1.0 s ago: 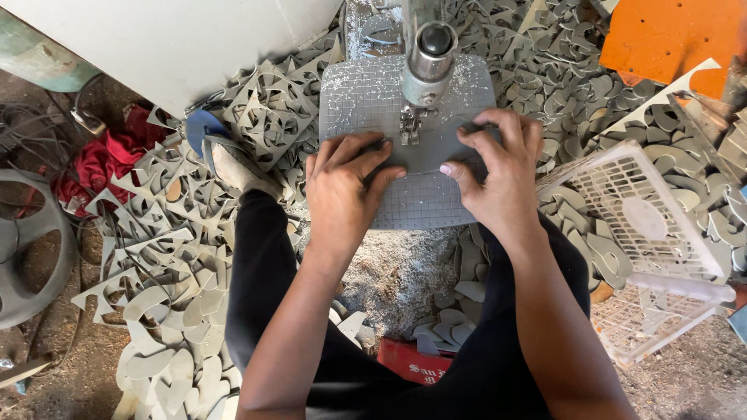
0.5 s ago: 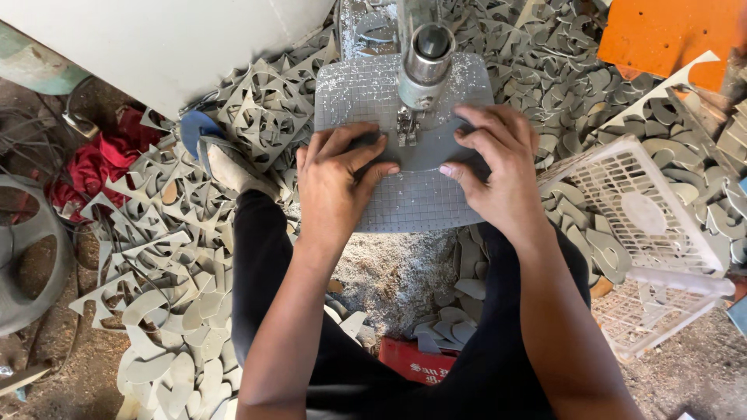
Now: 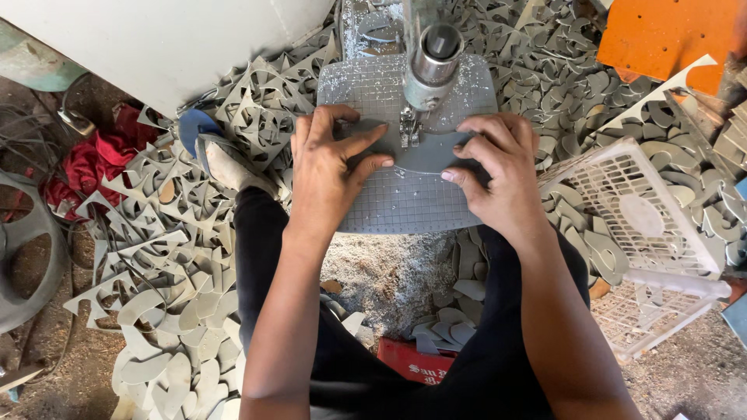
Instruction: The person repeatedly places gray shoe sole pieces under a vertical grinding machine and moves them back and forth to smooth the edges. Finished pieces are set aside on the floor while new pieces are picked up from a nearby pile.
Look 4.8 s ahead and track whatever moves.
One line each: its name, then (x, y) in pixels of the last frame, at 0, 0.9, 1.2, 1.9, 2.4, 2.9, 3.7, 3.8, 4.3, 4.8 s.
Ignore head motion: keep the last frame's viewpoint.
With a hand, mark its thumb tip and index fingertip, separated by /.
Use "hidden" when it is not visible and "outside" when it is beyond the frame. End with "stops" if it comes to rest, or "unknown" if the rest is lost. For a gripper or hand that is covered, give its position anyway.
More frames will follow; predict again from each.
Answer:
left hand: (391, 166)/(382, 129) (430, 174)/(372, 113) (427, 174)/(373, 106) (413, 166)/(390, 97) (416, 181)/(386, 125) (408, 172)/(389, 119) (408, 177)/(392, 123) (406, 175)/(392, 124) (405, 178)/(391, 131) (414, 182)/(392, 130)
right hand: (441, 173)/(463, 159) (447, 189)/(455, 167) (443, 193)/(456, 150) (422, 197)/(456, 168) (422, 197)/(455, 168) (422, 199)/(453, 173) (409, 197)/(446, 119) (408, 196)/(447, 114) (402, 191)/(451, 102) (429, 176)/(453, 110)

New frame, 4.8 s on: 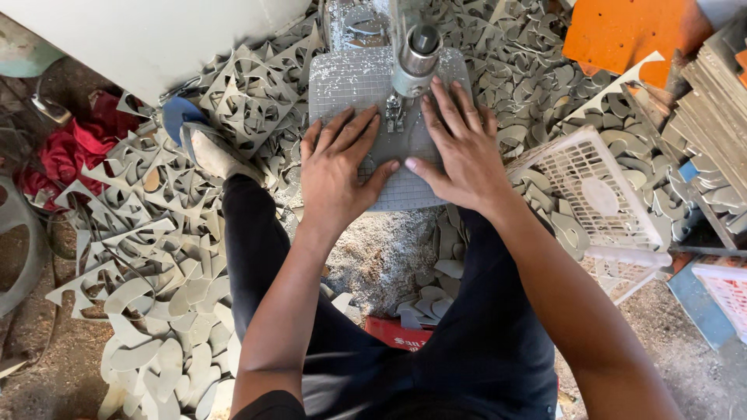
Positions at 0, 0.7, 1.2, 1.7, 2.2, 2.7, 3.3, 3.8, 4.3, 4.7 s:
flat gray sole sheet: (399, 135) (398, 127) (399, 124) (396, 123) (395, 114) (394, 110) (392, 103) (388, 97) (385, 88) (370, 81)
small gray cut-out sole piece: hidden hidden hidden hidden hidden hidden hidden hidden (432, 99) (535, 87)
left hand: (395, 167)/(375, 119) (391, 160)/(376, 115) (390, 156)/(378, 114) (389, 155)/(378, 115) (387, 148)/(376, 109) (386, 144)/(376, 105) (384, 135)/(380, 100) (385, 128)/(381, 93) (383, 120)/(377, 85) (377, 134)/(355, 107)
right hand: (409, 162)/(430, 101) (422, 143)/(432, 94) (424, 144)/(436, 93) (422, 142)/(435, 92) (421, 144)/(436, 93) (420, 143)/(437, 95) (420, 142)/(440, 95) (418, 140)/(439, 92) (421, 126)/(422, 99) (526, 101)/(568, 69)

